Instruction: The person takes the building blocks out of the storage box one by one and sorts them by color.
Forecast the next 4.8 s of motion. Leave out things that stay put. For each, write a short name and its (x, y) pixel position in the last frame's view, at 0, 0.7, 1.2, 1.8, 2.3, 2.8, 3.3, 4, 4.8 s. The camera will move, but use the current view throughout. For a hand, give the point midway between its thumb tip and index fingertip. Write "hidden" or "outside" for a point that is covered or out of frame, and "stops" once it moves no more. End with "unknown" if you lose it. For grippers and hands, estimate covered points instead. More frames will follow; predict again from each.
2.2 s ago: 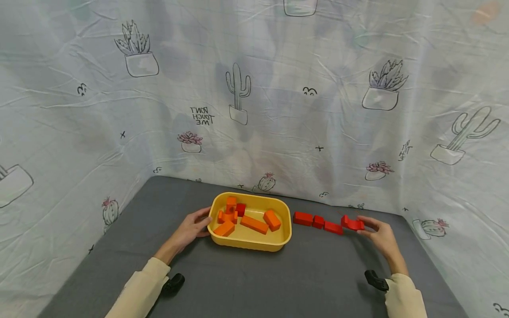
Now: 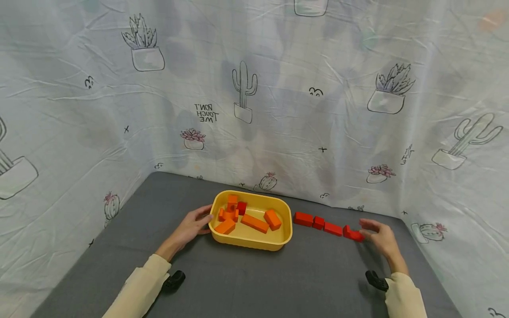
right hand: (358, 227) (331, 218) (311, 214) (291, 213) (272, 214) (248, 215) (239, 210) (239, 211) (243, 208)

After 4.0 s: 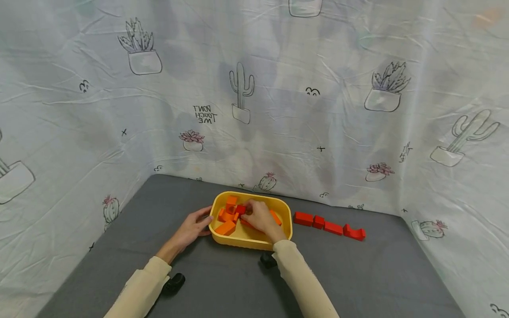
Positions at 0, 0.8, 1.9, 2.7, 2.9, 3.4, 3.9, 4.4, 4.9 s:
small red cube block: (241, 209) (244, 209) (268, 204) (307, 200) (317, 202) (346, 210) (374, 224) (373, 233) (369, 237)
right hand: (239, 212) (243, 209) (268, 202) (310, 199) (321, 201) (350, 210) (378, 223) (378, 233) (375, 236)

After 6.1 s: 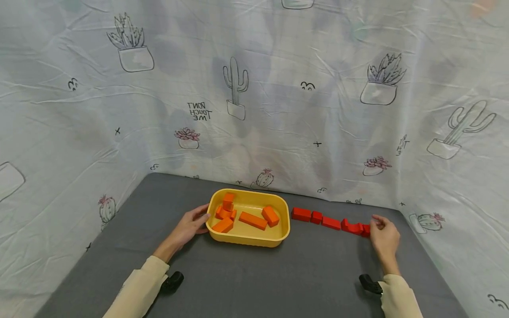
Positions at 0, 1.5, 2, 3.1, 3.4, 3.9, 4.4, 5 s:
thick orange rectangular block: (270, 216) (270, 216) (268, 215) (263, 216) (262, 213) (263, 213) (265, 213) (287, 209)
right hand: (374, 219) (286, 211) (265, 221) (263, 216) (262, 216) (260, 215) (266, 212) (293, 208)

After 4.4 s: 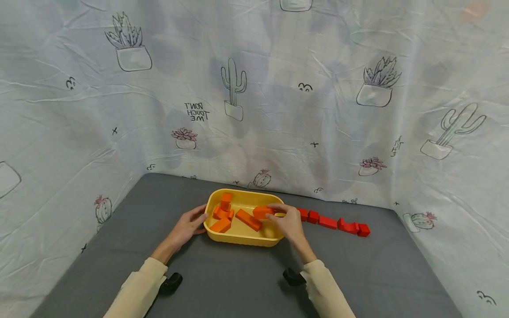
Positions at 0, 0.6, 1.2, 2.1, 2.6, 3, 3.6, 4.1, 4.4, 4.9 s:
thick orange rectangular block: (263, 213) (285, 209) (301, 214) (297, 224) stops
right hand: (264, 212) (291, 208) (309, 213) (301, 221) (297, 222) (298, 223) (302, 217) (288, 210) (276, 211) (255, 221)

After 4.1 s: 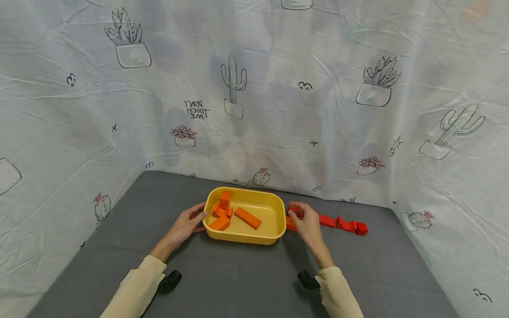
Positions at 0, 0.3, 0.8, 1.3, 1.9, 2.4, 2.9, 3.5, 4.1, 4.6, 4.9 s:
long flat orange block: (248, 218) (248, 218) (248, 218) (247, 217) (245, 216) (245, 215) (250, 215) (275, 211) (310, 215) (316, 224) (316, 228)
right hand: (287, 209) (275, 209) (254, 219) (248, 228) (250, 222) (250, 219) (257, 216) (289, 210) (325, 218) (331, 227) (328, 230)

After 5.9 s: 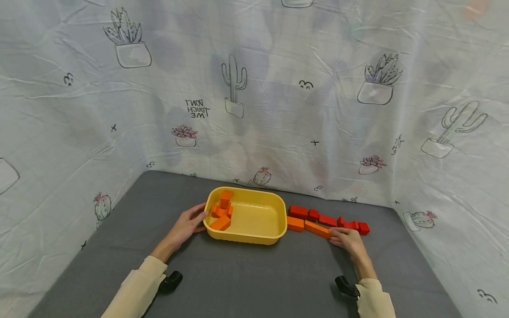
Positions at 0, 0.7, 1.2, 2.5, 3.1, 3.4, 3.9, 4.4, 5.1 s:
orange wedge block: (221, 223) (221, 223) (221, 223) (221, 223) (220, 223) (222, 224) (227, 225) (237, 223) (256, 214)
right hand: (330, 231) (334, 224) (318, 215) (236, 219) (218, 224) (221, 226) (227, 227) (237, 220) (260, 210)

